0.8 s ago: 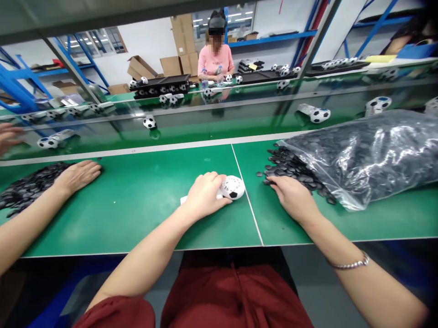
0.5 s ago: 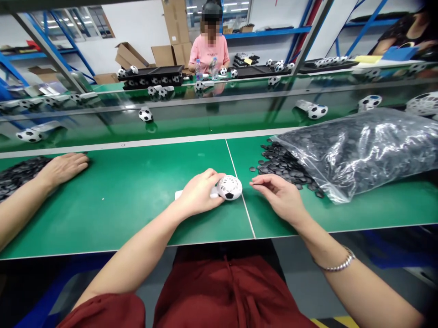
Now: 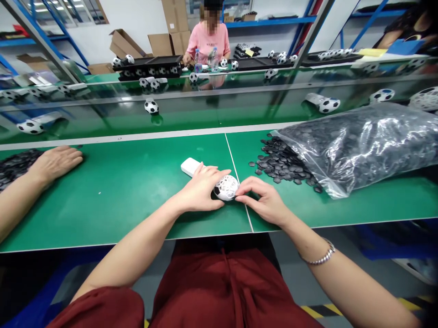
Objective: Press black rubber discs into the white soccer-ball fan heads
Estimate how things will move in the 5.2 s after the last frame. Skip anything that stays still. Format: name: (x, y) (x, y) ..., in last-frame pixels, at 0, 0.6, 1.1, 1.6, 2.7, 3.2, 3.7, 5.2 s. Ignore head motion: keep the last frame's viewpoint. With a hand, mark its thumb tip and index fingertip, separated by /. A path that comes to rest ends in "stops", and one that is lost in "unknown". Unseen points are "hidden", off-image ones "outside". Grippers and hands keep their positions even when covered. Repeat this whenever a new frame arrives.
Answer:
white soccer-ball handheld fan: (219, 184) (218, 183) (219, 183) (220, 185) (222, 182) (221, 182) (223, 180) (228, 177)
black rubber disc: hidden hidden hidden hidden (259, 170) (237, 188) (231, 194) hidden
left hand: (222, 202)/(230, 173) (234, 205)/(231, 175) (233, 201)/(232, 178) (229, 206)/(236, 180) (227, 205)/(236, 180) (221, 203)/(236, 183) (232, 202)/(236, 184) (223, 194)/(228, 173)
right hand: (237, 197)/(237, 197) (232, 197)/(233, 192) (231, 196)/(235, 185) (252, 164)/(250, 164) (258, 169)/(259, 168) (240, 187)/(237, 189) (231, 194)/(235, 194) (241, 180)/(238, 180)

